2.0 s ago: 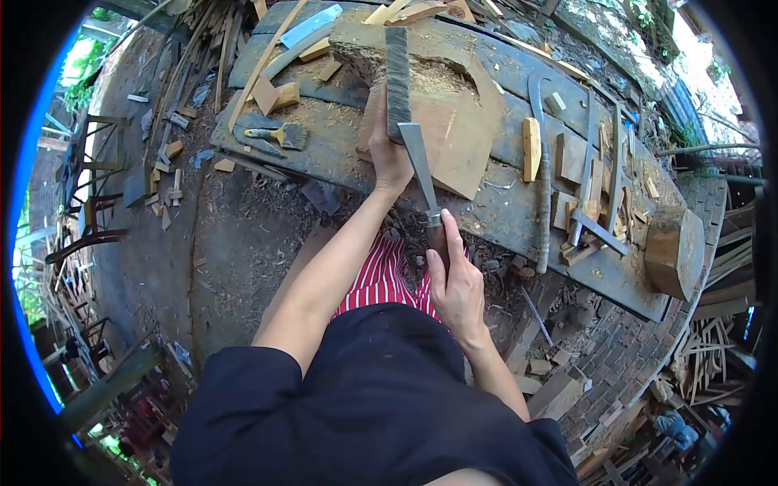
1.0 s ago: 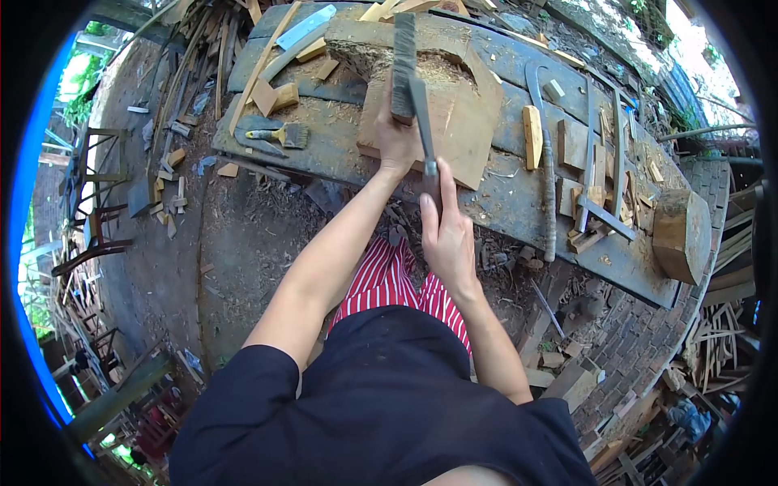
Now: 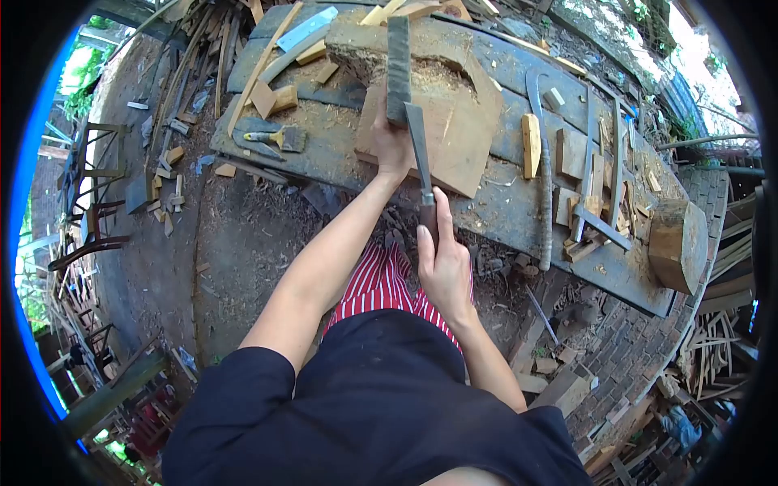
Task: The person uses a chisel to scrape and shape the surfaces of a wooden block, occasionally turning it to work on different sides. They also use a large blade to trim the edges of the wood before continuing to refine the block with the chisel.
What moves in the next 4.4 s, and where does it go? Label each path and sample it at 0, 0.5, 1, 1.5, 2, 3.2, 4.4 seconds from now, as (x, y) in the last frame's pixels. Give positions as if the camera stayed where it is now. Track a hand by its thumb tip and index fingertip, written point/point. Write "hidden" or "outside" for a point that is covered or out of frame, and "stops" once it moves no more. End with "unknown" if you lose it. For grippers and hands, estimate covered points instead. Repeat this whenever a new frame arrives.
wide chisel with wooden handle: (425, 182) (429, 165) (435, 162) (436, 178) (441, 151) (435, 162) (437, 156)
right hand: (424, 226)/(444, 185) (433, 213)/(449, 170) (433, 212)/(454, 171) (435, 226)/(453, 185) (441, 204)/(460, 160) (443, 216)/(456, 170) (440, 205)/(456, 164)

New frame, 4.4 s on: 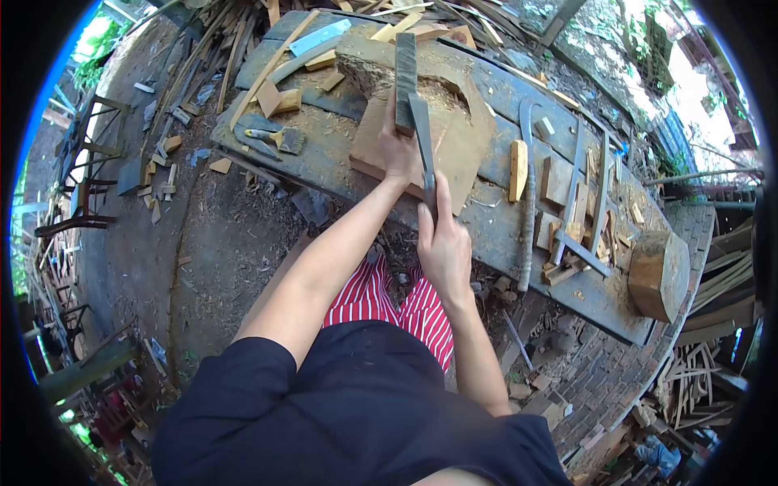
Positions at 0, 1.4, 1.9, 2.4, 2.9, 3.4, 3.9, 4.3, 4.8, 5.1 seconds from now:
square wooden block: (406, 81) (406, 81) (405, 77) (408, 73) (413, 80) (395, 117) (369, 144) (388, 127) stops
wide chisel with wooden handle: (428, 164) (428, 154) (427, 168) (431, 165) (431, 161) (444, 164) (443, 229) (454, 215) (443, 161) (442, 158)
left hand: (422, 119)/(390, 88) (418, 123)/(393, 90) (420, 116)/(387, 84) (423, 114)/(398, 82) (424, 121)/(402, 89) (383, 133)/(374, 110) (383, 108)/(377, 110) (420, 94)/(415, 88) (412, 97)/(413, 85) (407, 95)/(408, 83)
right hand: (427, 210)/(444, 173) (426, 200)/(446, 160) (424, 213)/(442, 174) (429, 208)/(448, 171) (429, 202)/(447, 166) (444, 196)/(448, 174) (442, 261)/(452, 239) (453, 243)/(462, 231) (443, 189)/(454, 168) (443, 186)/(453, 165)

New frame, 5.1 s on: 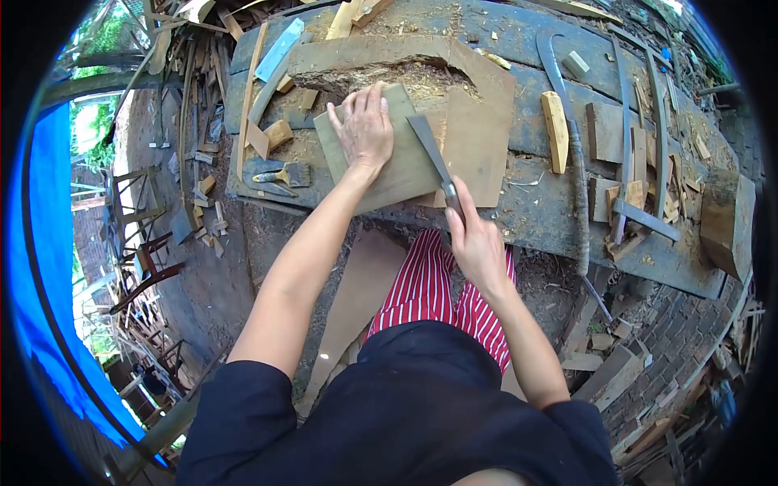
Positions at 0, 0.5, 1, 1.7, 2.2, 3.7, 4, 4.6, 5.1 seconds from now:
wide chisel with wooden handle: (444, 176) (435, 145) (440, 181) (442, 177) (432, 141) (444, 181) (439, 169) (465, 205) (439, 183)
left hand: (381, 100)/(378, 82) (384, 103)/(380, 85) (385, 102)/(380, 84) (386, 101)/(381, 83) (388, 103)/(385, 85) (381, 99)/(377, 83) (377, 95)/(372, 79) (392, 113)/(400, 94) (373, 110)/(367, 102)
right hand: (452, 213)/(461, 179) (443, 177)/(450, 146) (452, 211)/(455, 181) (455, 208)/(458, 179) (442, 168)/(446, 143) (451, 212)/(456, 178) (448, 201)/(452, 167) (472, 237)/(482, 205) (446, 218)/(454, 187)

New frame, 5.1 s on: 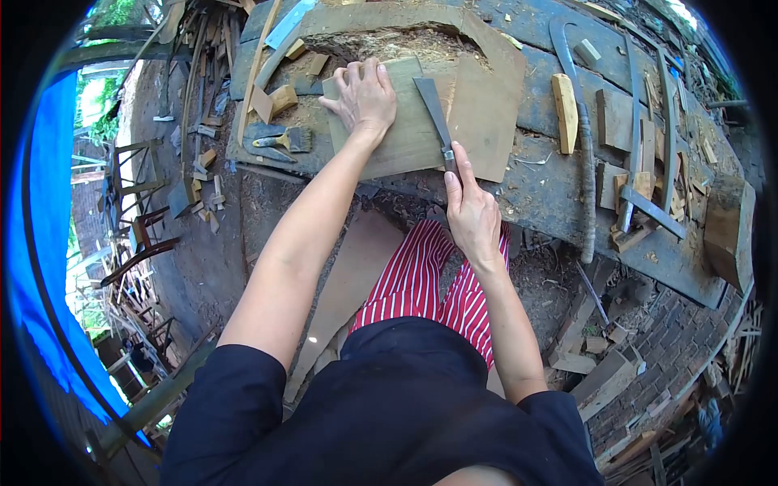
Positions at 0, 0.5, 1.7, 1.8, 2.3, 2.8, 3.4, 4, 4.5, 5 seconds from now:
wide chisel with wooden handle: (445, 141) (455, 154) (449, 138) (453, 144) (458, 144) (478, 147) (472, 170) (468, 143) (448, 123) (449, 157)
left hand: (381, 69)/(376, 63) (390, 71)/(386, 66) (381, 65)/(375, 62) (380, 66)/(374, 62) (380, 66)/(380, 58) (389, 64)/(385, 47) (374, 58)/(355, 41) (361, 59)/(339, 51) (409, 72)/(405, 56) (400, 66)/(394, 51)
right hand: (451, 178)/(460, 146) (462, 184)/(467, 153) (457, 172)/(462, 140) (461, 182)/(467, 148) (466, 180)/(467, 146) (482, 184)/(495, 150) (479, 205)/(489, 172) (475, 177)/(486, 146) (455, 154)/(458, 131) (458, 190)/(460, 164)

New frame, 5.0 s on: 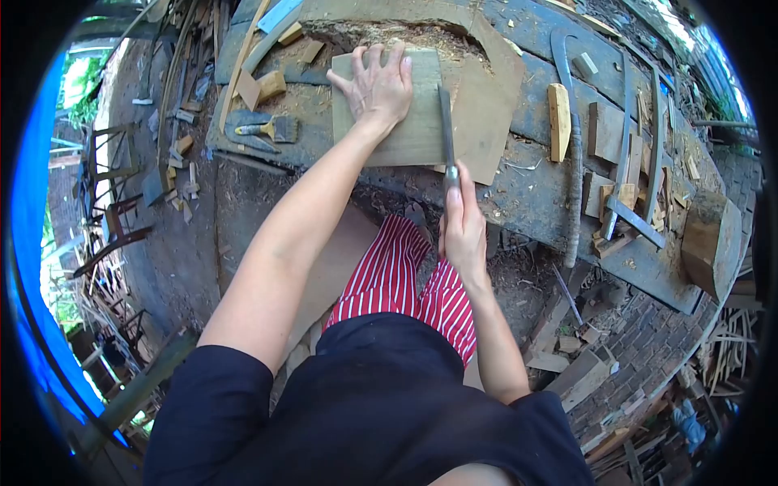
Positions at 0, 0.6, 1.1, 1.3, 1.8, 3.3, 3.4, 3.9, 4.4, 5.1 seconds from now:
wide chisel with wooden handle: (450, 158) (455, 111) (452, 157) (450, 146) (444, 134) (439, 146) (445, 155) (451, 163) (449, 127) (449, 121)
left hand: (406, 61)/(400, 45) (410, 67)/(406, 52) (405, 69)/(400, 55) (399, 64)/(395, 49) (397, 63)/(392, 49) (388, 62)/(384, 50) (388, 64)/(382, 51) (383, 57)/(379, 42) (377, 61)/(379, 45) (371, 58)/(373, 45)
right hand: (457, 192)/(459, 166) (461, 154)/(460, 135) (461, 189)/(458, 164) (460, 176)/(457, 153) (454, 160)/(451, 142) (443, 183)/(453, 149) (449, 194)/(462, 158) (455, 197)/(464, 163) (457, 164)/(460, 130) (459, 156)/(461, 124)

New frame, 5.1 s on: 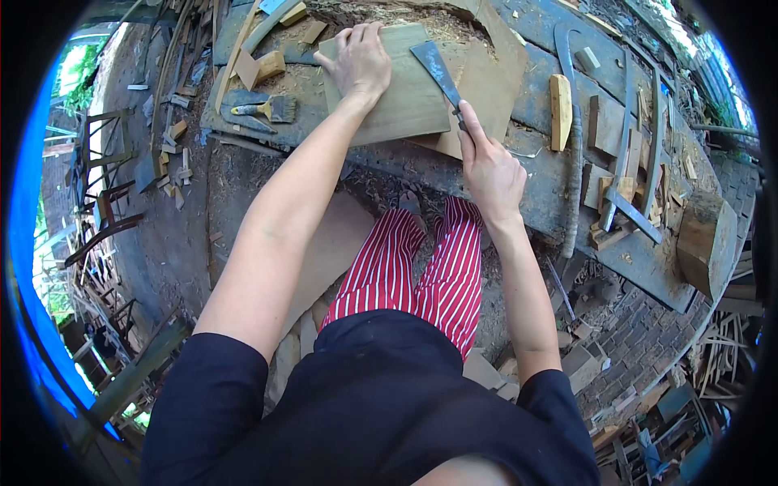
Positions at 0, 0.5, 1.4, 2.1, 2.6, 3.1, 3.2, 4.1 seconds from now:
square wooden block: (383, 85) (372, 88) (425, 100) (422, 87) (420, 89) (419, 85) (418, 85) hidden
wide chisel with wooden handle: (453, 100) (470, 121) (424, 111) (403, 93) (408, 99) (414, 72) (431, 105) (407, 73)
left hand: (376, 37)/(379, 24) (387, 42)/(397, 29) (380, 92)/(346, 88) (382, 91)/(353, 68) stops
right hand: (463, 136)/(465, 104) (487, 160)/(485, 128) (434, 153)/(440, 112) (411, 133)/(415, 95) (419, 139)/(421, 101) (423, 109)/(427, 75) (435, 138)/(440, 100) (418, 117)/(417, 75)

